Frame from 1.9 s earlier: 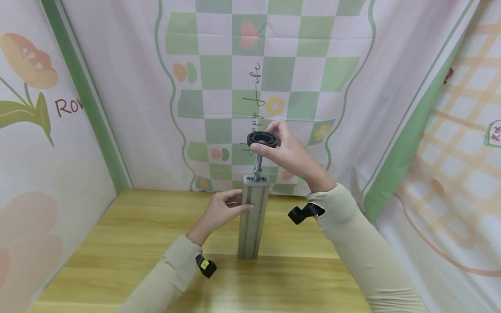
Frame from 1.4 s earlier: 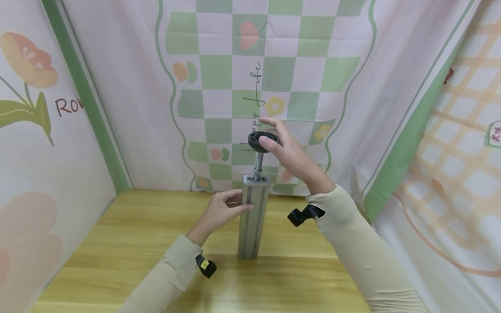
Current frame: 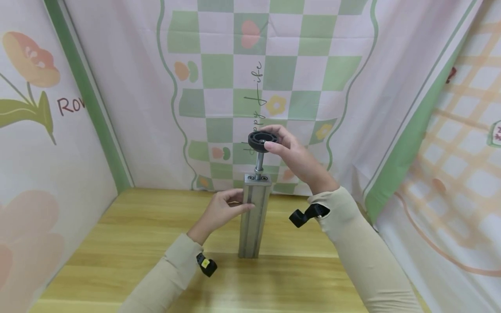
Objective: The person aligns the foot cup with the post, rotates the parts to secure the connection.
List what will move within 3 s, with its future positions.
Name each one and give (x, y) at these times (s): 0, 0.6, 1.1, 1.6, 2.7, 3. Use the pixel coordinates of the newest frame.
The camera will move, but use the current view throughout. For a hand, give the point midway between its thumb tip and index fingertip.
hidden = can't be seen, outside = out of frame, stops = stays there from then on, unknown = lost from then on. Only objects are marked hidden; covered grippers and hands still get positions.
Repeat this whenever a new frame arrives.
right hand: (273, 137) (272, 136) (273, 130) (273, 134) (273, 141) (278, 126)

